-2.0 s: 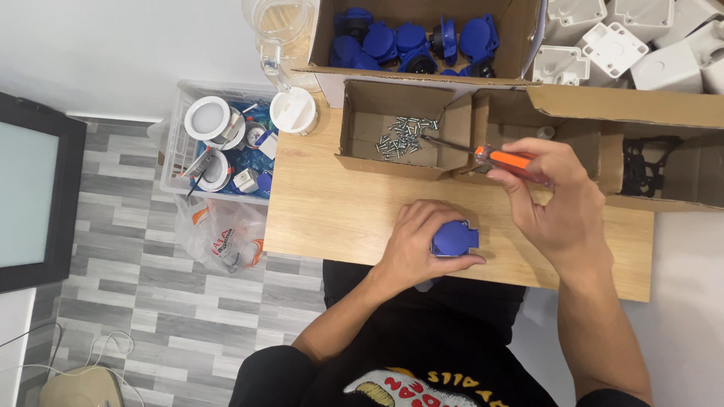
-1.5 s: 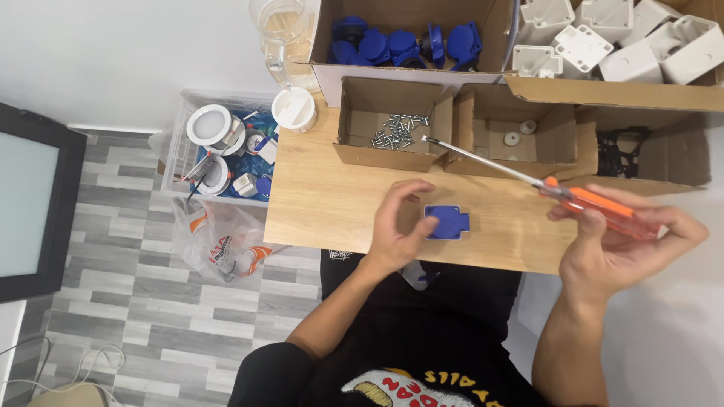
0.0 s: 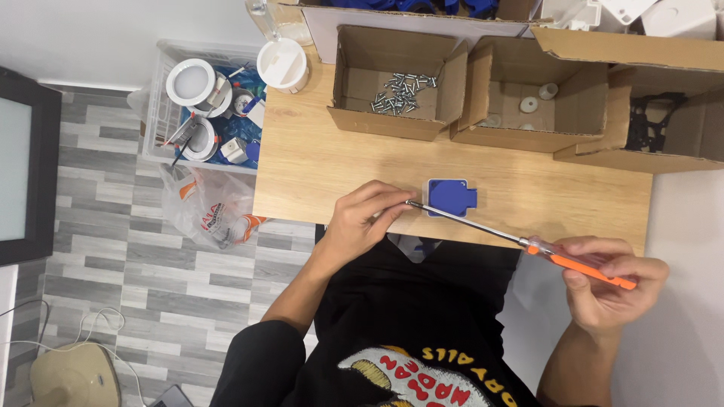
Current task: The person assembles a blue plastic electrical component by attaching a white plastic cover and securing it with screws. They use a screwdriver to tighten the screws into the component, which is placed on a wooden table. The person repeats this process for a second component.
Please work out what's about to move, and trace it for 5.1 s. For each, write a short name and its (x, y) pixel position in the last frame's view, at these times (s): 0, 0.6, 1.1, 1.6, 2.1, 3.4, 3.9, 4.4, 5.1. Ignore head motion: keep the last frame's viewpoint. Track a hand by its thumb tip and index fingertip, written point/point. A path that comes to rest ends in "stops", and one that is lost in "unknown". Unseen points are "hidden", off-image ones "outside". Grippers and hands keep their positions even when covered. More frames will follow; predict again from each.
orange-handled screwdriver: (536, 248) (580, 263) (588, 235) (562, 217) (570, 210) (544, 197) (545, 218) (544, 219) (566, 226)
blue socket with white base: (449, 197) (449, 197) (449, 202) (447, 212) (443, 217) (442, 226) stops
small silver screw: (407, 202) (424, 252) (468, 214) (459, 208) (458, 209) (472, 253) (493, 286) (503, 271) hidden
left hand: (407, 206)/(413, 195) (426, 257)/(429, 248) (462, 226)/(466, 192) (465, 226)/(463, 194) (465, 248)/(460, 197) (468, 264)/(463, 216) (470, 258)/(464, 211) stops
right hand: (570, 270)/(610, 268) (635, 284)/(639, 253) (628, 246)/(612, 211) (590, 238)/(617, 194) (537, 191)/(657, 142) (474, 182)/(551, 147) (518, 239)/(530, 177) (449, 216)/(547, 178) (521, 218)/(554, 189)

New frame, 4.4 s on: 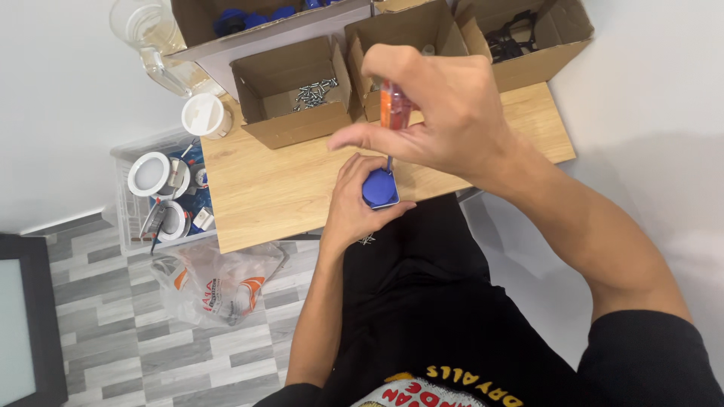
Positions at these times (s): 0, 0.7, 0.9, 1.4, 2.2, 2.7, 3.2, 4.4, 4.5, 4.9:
orange-handled screwdriver: (394, 115) (404, 108) (402, 126) (389, 119) (386, 119) (401, 106) (394, 113) (409, 128) (421, 114) (435, 43)
blue socket with white base: (380, 189) (381, 191) (381, 191) (381, 188) (379, 189) (381, 189) (383, 190) (376, 183) (376, 182) (372, 168)
left hand: (414, 205)/(389, 169) (415, 206)/(391, 167) (414, 204)/(390, 156) (415, 204)/(389, 164) (413, 201)/(391, 165) (415, 206)/(390, 169) (413, 197)/(387, 168) (400, 181)/(376, 159) (399, 179)/(376, 158) (402, 174)/(359, 141)
right hand: (327, 146)/(371, 79) (372, 119)/(371, 79) (347, 123)/(365, 83) (402, 122)/(349, 98) (374, 136)/(351, 101) (387, 138)/(385, 86) (370, 104)/(374, 83) (434, 131)/(407, 113) (431, 121)/(410, 105) (441, 48)/(441, 36)

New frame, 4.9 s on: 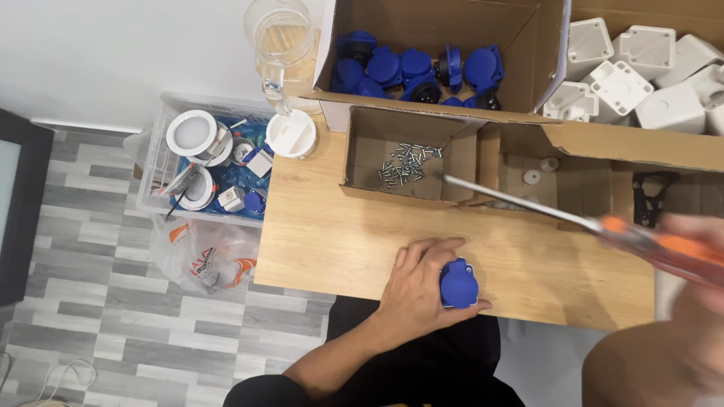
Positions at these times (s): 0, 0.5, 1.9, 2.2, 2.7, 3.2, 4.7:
orange-handled screwdriver: (617, 232) (477, 177) (629, 307) (658, 320) (659, 338) (651, 357) (619, 399)
blue socket with white base: (458, 285) (459, 282) (463, 309) stops
small silver screw: hidden hidden (462, 214) (471, 218) (462, 239) (455, 266) outside
left hand: (490, 309)/(457, 252) (489, 306)/(463, 253) (454, 195)/(449, 168) (461, 197)/(459, 180) (456, 215)/(460, 205) (447, 242)/(455, 237) (465, 328)/(480, 289)
right hand: (632, 255)/(622, 219) (492, 198)/(514, 194) (665, 330)/outside (705, 346)/outside (723, 375)/outside outside (642, 381)/outside

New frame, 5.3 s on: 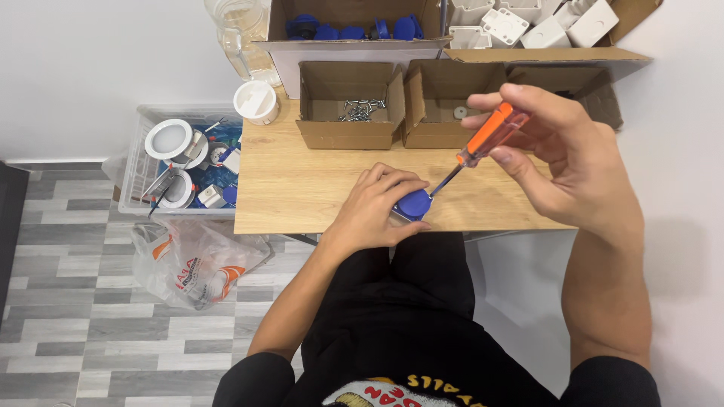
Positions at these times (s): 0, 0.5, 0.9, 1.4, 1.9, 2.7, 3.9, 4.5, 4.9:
small silver screw: (430, 197) (431, 194) (431, 194) (432, 191) (435, 192) (450, 191) (465, 190) stops
right hand: (497, 149)/(507, 94) (458, 151)/(499, 90) (444, 136)/(496, 99) (484, 159)/(487, 99) (444, 138)/(484, 96) (444, 155)/(474, 101) (449, 166)/(468, 119) (449, 154)/(461, 103) (474, 171)/(476, 114)

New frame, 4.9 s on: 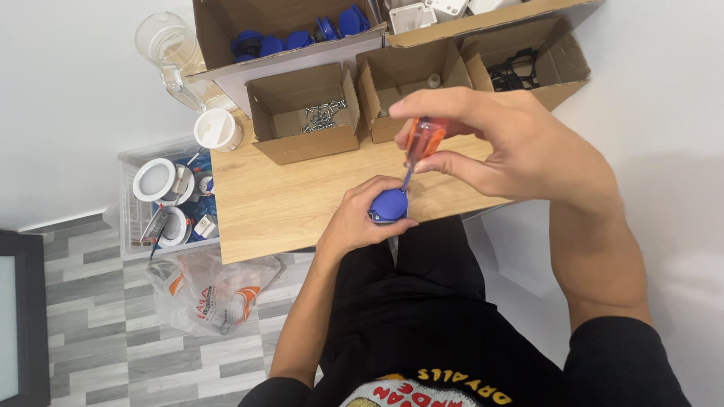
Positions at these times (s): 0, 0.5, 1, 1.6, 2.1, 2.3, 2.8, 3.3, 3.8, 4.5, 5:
right hand: (416, 167)/(397, 111) (379, 157)/(404, 105) (412, 149)/(385, 102) (389, 156)/(394, 109) (376, 148)/(403, 113) (424, 159)/(384, 106) (395, 170)/(395, 118) (382, 171)/(390, 110) (431, 165)/(399, 135) (406, 149)/(391, 105) (407, 183)/(399, 126)

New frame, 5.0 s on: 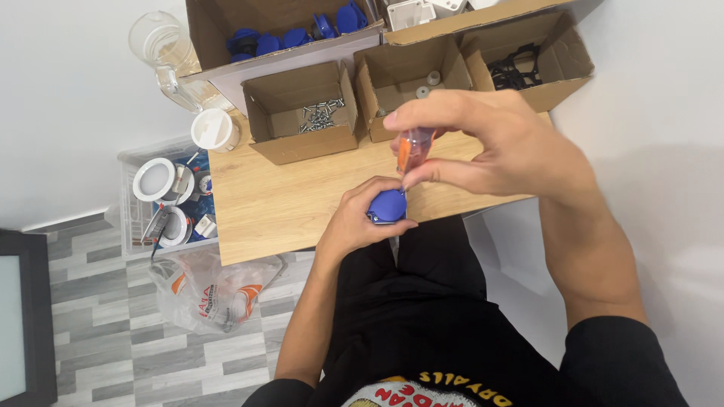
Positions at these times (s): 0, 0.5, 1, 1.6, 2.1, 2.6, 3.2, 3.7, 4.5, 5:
orange-handled screwdriver: (411, 151) (415, 156) (426, 132) (441, 144) (524, 195) (445, 127) (356, 96) (411, 83) (501, 158) (499, 171)
blue socket with white base: (388, 207) (389, 210) (381, 194) (378, 185) (378, 184) (373, 187) (379, 189) (380, 186) (376, 190) (376, 190)
small silver screw: (403, 191) (387, 187) (364, 159) (377, 160) (435, 203) hidden hidden hidden hidden hidden
small silver screw: hidden hidden hidden hidden hidden hidden hidden (311, 94) (353, 153) (354, 163)
left hand: (416, 226)/(403, 190) (420, 221)/(399, 188) (409, 204)/(389, 175) (403, 193)/(382, 164) (400, 191)/(379, 163) (399, 198)/(377, 168) (406, 201)/(387, 170) (412, 200)/(388, 168) (372, 161)/(355, 135) (362, 166)/(361, 152)
right hand: (403, 184)/(394, 126) (390, 180)/(415, 119) (418, 145)/(458, 83) (438, 162)/(429, 142) (513, 200)/(503, 218) (462, 139)/(452, 127) (350, 102)/(357, 87) (418, 83)/(426, 65) (542, 158)/(543, 142) (531, 176)/(536, 156)

